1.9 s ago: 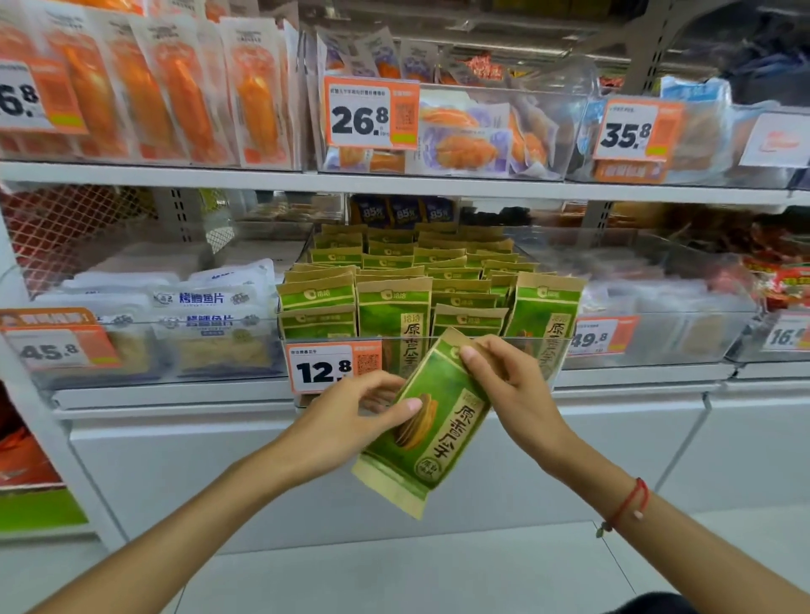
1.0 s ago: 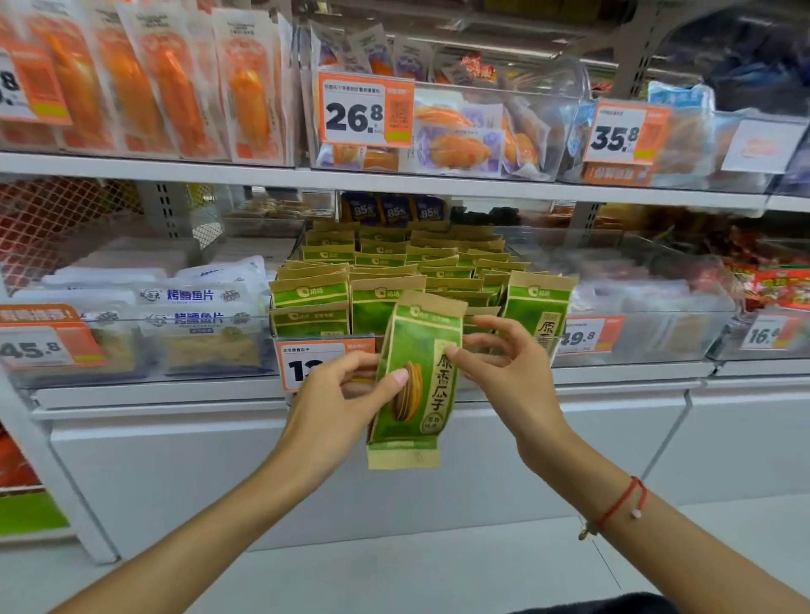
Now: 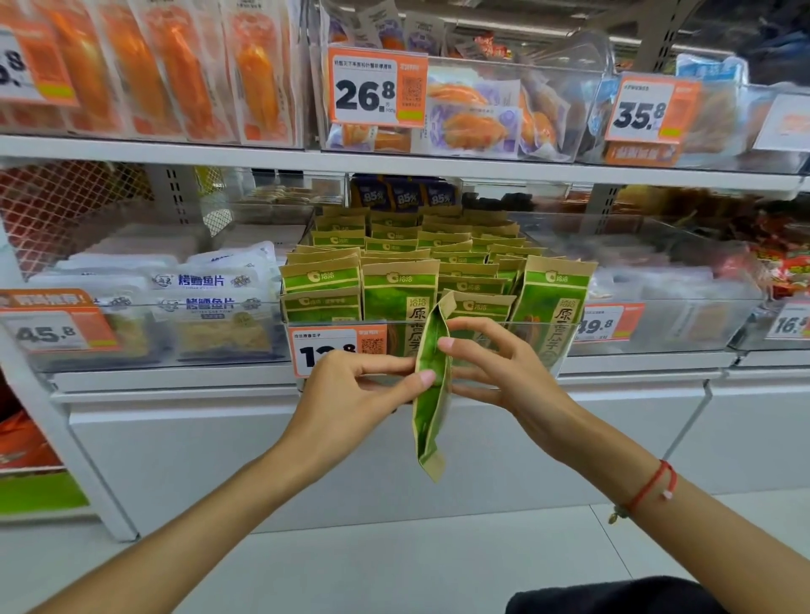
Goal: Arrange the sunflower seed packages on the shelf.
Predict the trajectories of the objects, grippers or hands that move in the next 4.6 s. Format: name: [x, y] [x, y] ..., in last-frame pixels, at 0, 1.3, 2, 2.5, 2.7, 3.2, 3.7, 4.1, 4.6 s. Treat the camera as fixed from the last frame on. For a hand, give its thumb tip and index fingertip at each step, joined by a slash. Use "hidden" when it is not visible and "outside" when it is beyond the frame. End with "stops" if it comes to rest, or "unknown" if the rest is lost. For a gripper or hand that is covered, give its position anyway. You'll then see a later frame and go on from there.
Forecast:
green sunflower seed packet: [433, 384] [427, 385] [411, 401] [412, 379] [423, 368] [433, 362] [480, 303] [491, 292] [498, 301]
left hand: [431, 377]/[435, 358] [412, 372]/[398, 329] [424, 391]/[412, 349] [425, 365]/[402, 318] [409, 351]/[400, 314] [440, 374]/[437, 335] [446, 329]/[432, 299] [461, 292]/[442, 250] [465, 275]/[469, 265]
right hand: [435, 347]/[436, 326] [440, 347]/[439, 341] [434, 349]/[414, 356] [438, 377]/[423, 354] [455, 366]/[441, 351] [457, 345]/[452, 337] [489, 300]/[499, 270] [503, 288]/[519, 262] [515, 280]/[527, 245]

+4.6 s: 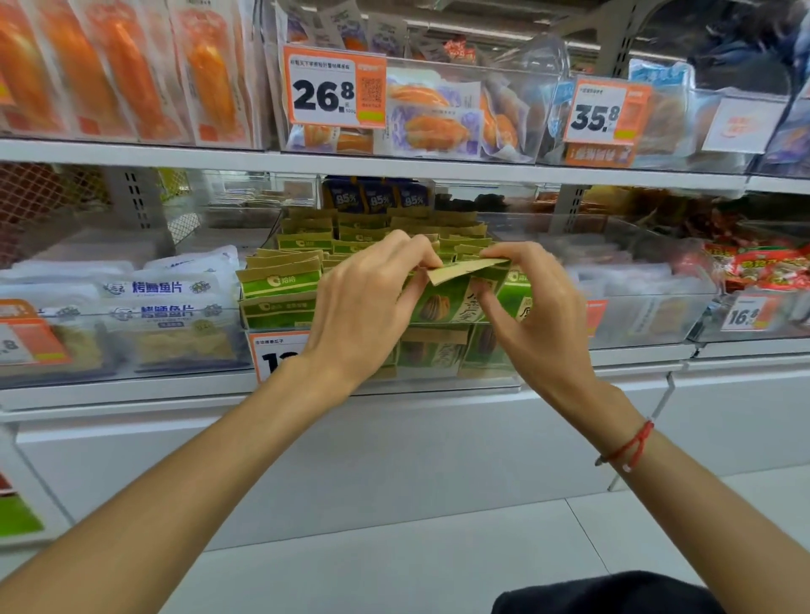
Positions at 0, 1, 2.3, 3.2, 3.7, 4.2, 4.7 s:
green sunflower seed packet: [453, 301] [428, 337] [434, 330] stops
green sunflower seed packet: hidden hidden [442, 269] [401, 397] [394, 405] [405, 426] [396, 428]
left hand: [426, 275]/[429, 266] [407, 311]/[415, 294] [391, 320]/[397, 263] [385, 355]/[394, 344] [375, 373]/[384, 364] [427, 413]/[410, 373] [410, 410]/[413, 389]
right hand: [476, 280]/[487, 245] [444, 308]/[450, 295] [453, 240]/[462, 241] [432, 317]/[432, 324] [414, 351]/[407, 354] [409, 359]/[414, 352] [409, 368]/[391, 365]

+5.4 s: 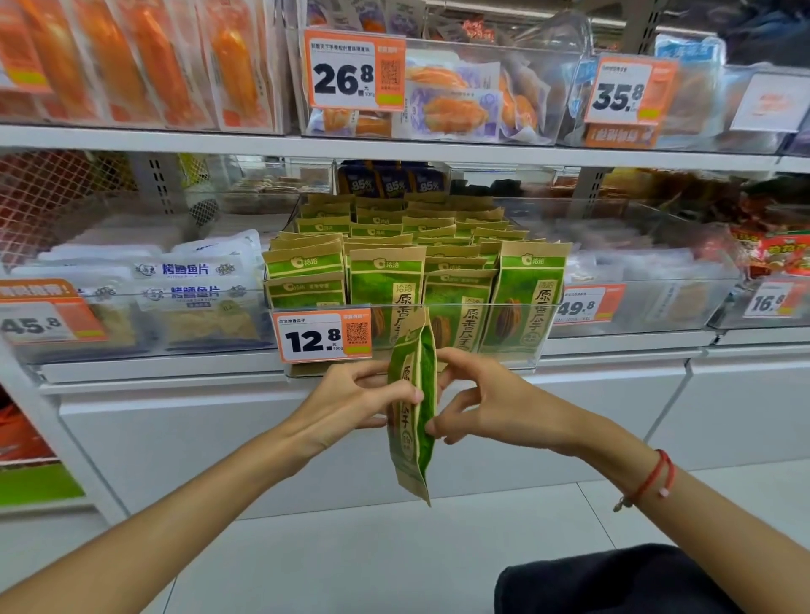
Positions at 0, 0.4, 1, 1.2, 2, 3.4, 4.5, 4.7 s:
green sunflower seed packet: [413, 404] [423, 372] [435, 332] [447, 350] [456, 322] [486, 152] [467, 230] [459, 240]
left hand: [427, 394]/[422, 363] [406, 353]/[394, 349] [457, 357]/[415, 351] [466, 368]/[423, 329] [460, 383]/[439, 332] [423, 285]/[429, 268] [473, 201]/[475, 170] [464, 218]/[467, 209]
right hand: [422, 425]/[404, 361] [454, 347]/[435, 337] [412, 330]/[416, 334] [454, 307]/[429, 334] [449, 333]/[469, 297] [504, 165]/[496, 151] [478, 254]/[467, 222] [480, 232]/[486, 220]

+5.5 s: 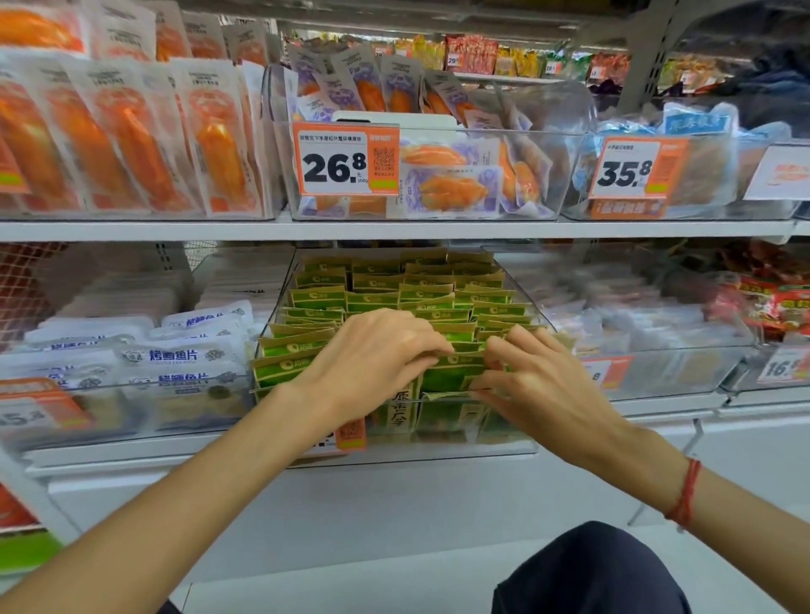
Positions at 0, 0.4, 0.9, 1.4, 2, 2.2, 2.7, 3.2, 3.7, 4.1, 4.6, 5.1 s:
green sunflower seed packet: hidden hidden [439, 339] [438, 342] [447, 321] [457, 287] [429, 333] [382, 485] [413, 539] [411, 528] [406, 521] [408, 505]
left hand: [439, 369]/[455, 352] [445, 358]/[462, 346] [430, 341]/[409, 297] [424, 337]/[408, 301] [420, 323]/[409, 281] [432, 312]/[421, 272] [402, 365]/[393, 319] [351, 467]/[342, 446] [419, 517]/[401, 472] [420, 515]/[407, 477] [420, 503]/[385, 470] [386, 492]/[402, 479]
right hand: [469, 398]/[479, 389] [473, 364]/[475, 361] [455, 343]/[450, 324] [437, 338]/[449, 332] [455, 294]/[449, 296] [467, 258]/[459, 240] [453, 332]/[447, 307] [382, 464]/[396, 439] [431, 465]/[418, 477] [422, 461]/[408, 456] [425, 563]/[408, 502] [456, 524]/[437, 492]

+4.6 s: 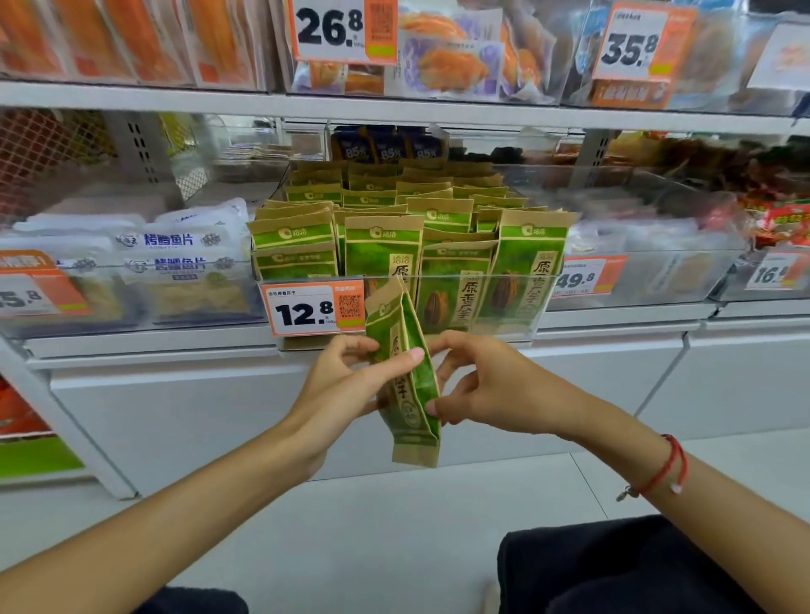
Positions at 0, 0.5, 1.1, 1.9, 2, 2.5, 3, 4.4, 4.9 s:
green sunflower seed packet: [405, 372] [407, 349] [413, 343] [416, 342] [416, 340] [404, 335] [398, 324] [416, 320] [556, 80]
left hand: [419, 350]/[384, 339] [386, 336]/[401, 333] [399, 333]/[395, 324] [421, 349]/[413, 308] [422, 348]/[405, 321] [429, 354]/[383, 308] [404, 321]/[408, 327] [409, 342]/[414, 306] [404, 206]/[413, 181]
right hand: [423, 406]/[407, 357] [453, 366]/[436, 338] [439, 302]/[440, 302] [420, 309]/[409, 303] [429, 308]/[417, 301] [441, 306]/[422, 295] [415, 344]/[410, 323] [431, 325]/[419, 284] [561, 104]/[557, 85]

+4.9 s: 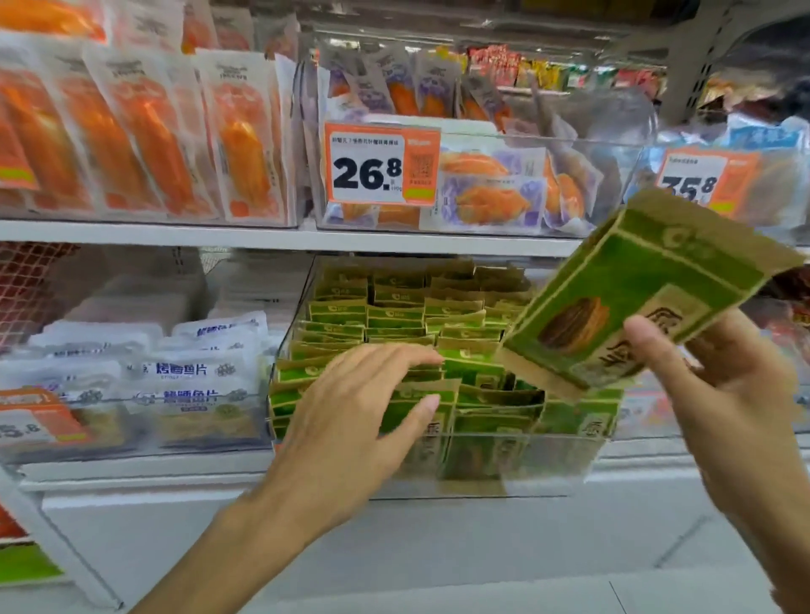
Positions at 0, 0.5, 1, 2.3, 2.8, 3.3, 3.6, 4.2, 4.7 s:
green sunflower seed packet: [633, 297] [484, 303] [482, 327] [481, 388] [481, 388] [481, 388] [481, 388] [481, 388] hidden
green sunflower seed packet: hidden hidden hidden [476, 355] [477, 366] [477, 370] [475, 366] [476, 364] [499, 316]
left hand: [444, 400]/[453, 358] [436, 342]/[435, 330] [477, 311]/[475, 301] [471, 360]/[469, 332] [472, 347]/[469, 338] [446, 308]/[440, 304] [458, 323]/[446, 320] [454, 325]/[450, 319] [454, 325]/[448, 329]
right hand: [640, 324]/[635, 306] [495, 301]/[480, 281] [496, 318]/[486, 300] [482, 351]/[477, 338] [486, 361]/[480, 352] [498, 366]/[493, 366] [489, 358]/[485, 361] [479, 356]/[482, 354] [523, 291]/[520, 298]

